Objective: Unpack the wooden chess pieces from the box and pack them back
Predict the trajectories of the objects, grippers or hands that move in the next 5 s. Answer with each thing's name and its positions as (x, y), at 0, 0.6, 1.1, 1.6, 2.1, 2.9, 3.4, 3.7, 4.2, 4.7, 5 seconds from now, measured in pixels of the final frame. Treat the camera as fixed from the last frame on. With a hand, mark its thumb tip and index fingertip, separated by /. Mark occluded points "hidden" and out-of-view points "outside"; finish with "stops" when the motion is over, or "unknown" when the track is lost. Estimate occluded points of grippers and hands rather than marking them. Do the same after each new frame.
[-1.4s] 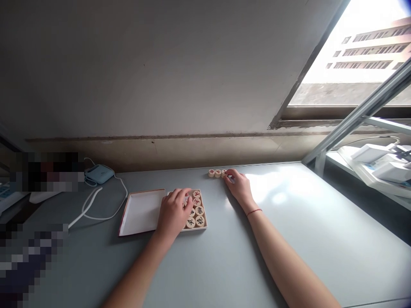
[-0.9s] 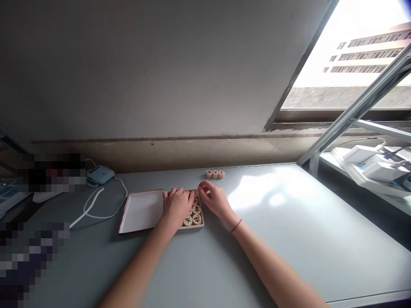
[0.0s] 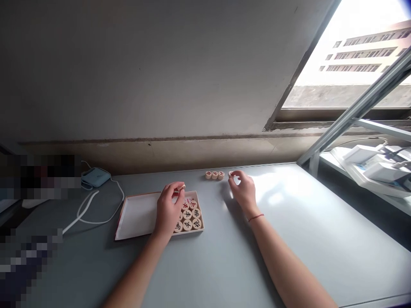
round wooden chess piece, red character: (231, 175) (225, 181) (225, 181) hidden hidden hidden hidden hidden hidden hidden hidden
round wooden chess piece, red character: (182, 187) (190, 194) (227, 179) (227, 177) stops
round wooden chess piece, red character: hidden hidden hidden hidden (169, 201) (186, 195) (198, 186) (207, 184) stops
left hand: (182, 190)/(183, 186) (192, 197)/(193, 192) (190, 198)/(193, 189) (188, 197)/(191, 189) (168, 197)/(172, 204) (186, 197)/(183, 196) (182, 191)/(181, 193) (177, 190)/(178, 195) (172, 190)/(173, 195) (169, 190)/(171, 195) (169, 192)/(172, 197)
right hand: (230, 177)/(229, 176) (191, 197)/(189, 194) (226, 182)/(227, 181) (228, 179)/(227, 177) (203, 189)/(199, 186) (189, 204)/(183, 197) (200, 191)/(197, 188) (211, 185)/(209, 183) (228, 179)/(230, 177) (226, 178)/(228, 173) (227, 179)/(225, 174)

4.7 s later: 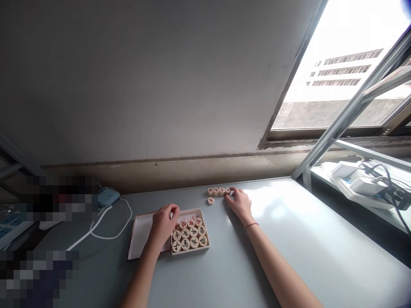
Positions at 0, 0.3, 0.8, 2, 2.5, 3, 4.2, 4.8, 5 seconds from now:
round wooden chess piece, red character: hidden hidden hidden (192, 216) (211, 199) stops
round wooden chess piece, red character: hidden hidden hidden hidden hidden hidden (209, 202) (221, 201) (221, 200)
left hand: (177, 209)/(179, 213) (177, 210)/(180, 214) (176, 213)/(180, 216) (193, 214)/(191, 214) (181, 211)/(183, 213) (185, 220)/(185, 223) (188, 212)/(189, 213) (182, 221)/(183, 224) (183, 223)/(184, 225)
right hand: (228, 194)/(229, 189) (229, 195)/(227, 190) (232, 194)/(233, 188) (196, 221)/(191, 216) (212, 202)/(210, 200) (213, 202)/(211, 197) (211, 206)/(208, 202) (220, 201)/(218, 197) (215, 204)/(211, 198)

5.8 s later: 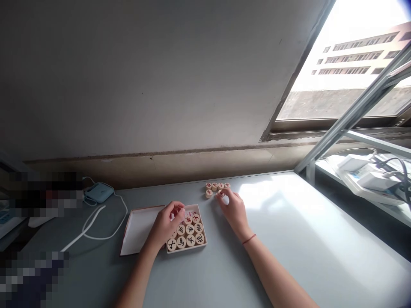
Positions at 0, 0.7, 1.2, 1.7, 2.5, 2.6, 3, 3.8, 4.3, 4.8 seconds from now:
round wooden chess piece, red character: hidden hidden hidden (189, 211) (219, 196) (223, 195) hidden hidden hidden hidden
round wooden chess piece, red character: hidden hidden hidden hidden (185, 205) (191, 210) (226, 193) stops
round wooden chess piece, red character: (196, 219) (196, 219) (196, 219) (196, 219) (196, 219) (196, 219) (196, 219) (196, 219) (196, 213) (230, 193)
left hand: (183, 209)/(184, 210) (183, 209)/(184, 213) (186, 216)/(186, 219) (188, 212)/(187, 214) (185, 210)/(184, 202) (190, 214)/(190, 207) (192, 214)/(193, 205) (194, 217)/(193, 220) (193, 213)/(193, 213) (188, 210)/(191, 205)
right hand: (217, 195)/(217, 195) (218, 196)/(216, 193) (218, 197)/(216, 191) (194, 217)/(192, 208) (214, 198)/(214, 197) (201, 209)/(200, 205) (222, 195)/(221, 192) (205, 209)/(202, 210) (202, 219)/(196, 211) (228, 195)/(228, 196)

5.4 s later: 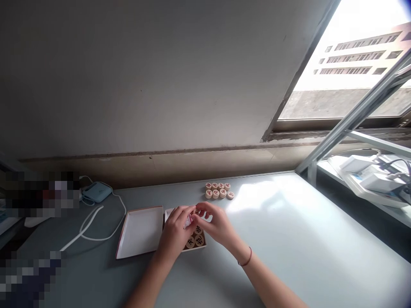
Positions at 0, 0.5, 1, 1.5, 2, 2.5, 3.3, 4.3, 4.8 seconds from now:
round wooden chess piece, red character: (195, 213) (231, 195) stops
round wooden chess piece, black character: hidden (173, 233) (173, 233) (173, 233) (173, 231) (189, 218) (210, 204) (209, 206) hidden
round wooden chess piece, black character: hidden hidden hidden hidden hidden hidden (175, 231) (185, 218) (211, 201)
left hand: (194, 217)/(198, 208) (167, 209)/(167, 207) (166, 214)/(171, 209) (176, 220)/(175, 224) (174, 228)/(174, 229) (191, 217)/(188, 221) (172, 225)/(175, 227) (185, 218)/(185, 216) unknown
right hand: (194, 215)/(193, 213) (233, 196)/(231, 195) (231, 194)/(231, 188) (201, 209)/(201, 213) (202, 210)/(201, 214) (192, 225)/(185, 221) (211, 202)/(210, 203) (189, 226)/(182, 221) (213, 205)/(211, 204)

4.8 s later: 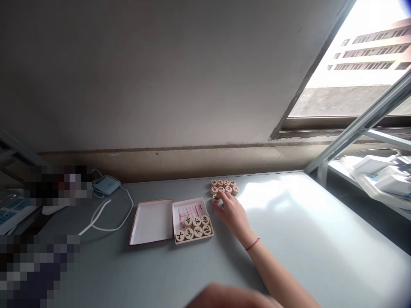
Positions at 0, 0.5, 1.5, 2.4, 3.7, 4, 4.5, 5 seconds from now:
round wooden chess piece, black character: (188, 222) (188, 222) (189, 221) (217, 197) (223, 200) hidden hidden hidden
round wooden chess piece, black character: hidden hidden hidden (183, 203) (223, 197) stops
round wooden chess piece, black character: (196, 222) (196, 222) (196, 222) (196, 222) (196, 222) (196, 221) (196, 221) (194, 206)
right hand: (219, 201)/(216, 200) (215, 200)/(213, 196) (205, 209)/(203, 207) (217, 201)/(215, 202) (225, 202)/(223, 199) (215, 202)/(213, 199) (204, 214)/(202, 219) (209, 209)/(203, 202)

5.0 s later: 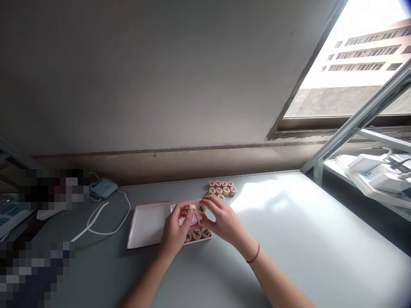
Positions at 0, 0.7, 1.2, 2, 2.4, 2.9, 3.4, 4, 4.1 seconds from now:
round wooden chess piece, black character: (192, 208) (230, 200) hidden hidden hidden hidden hidden hidden hidden
round wooden chess piece, black character: hidden (197, 213) (230, 198) stops
round wooden chess piece, black character: (202, 218) (202, 218) (202, 218) (202, 219) (202, 220) (199, 213) (237, 198) (235, 202) (235, 202)
round wooden chess piece, black character: hidden hidden hidden hidden hidden hidden (194, 210) (231, 198) (239, 197)
left hand: (191, 209)/(191, 206) (195, 217)/(198, 207) (195, 218)/(199, 209) (200, 220)/(199, 222) (201, 217)/(201, 217) (198, 213)/(198, 212) (194, 213)/(194, 205) (193, 214)/(191, 203) (182, 210)/(180, 201)
right hand: (207, 210)/(200, 203) (202, 215)/(202, 212) (233, 202)/(231, 200) (213, 210)/(212, 208) (212, 215)/(206, 210) (208, 217)/(203, 210) (236, 200)/(236, 197) (227, 202)/(225, 197) (237, 199)/(237, 195)

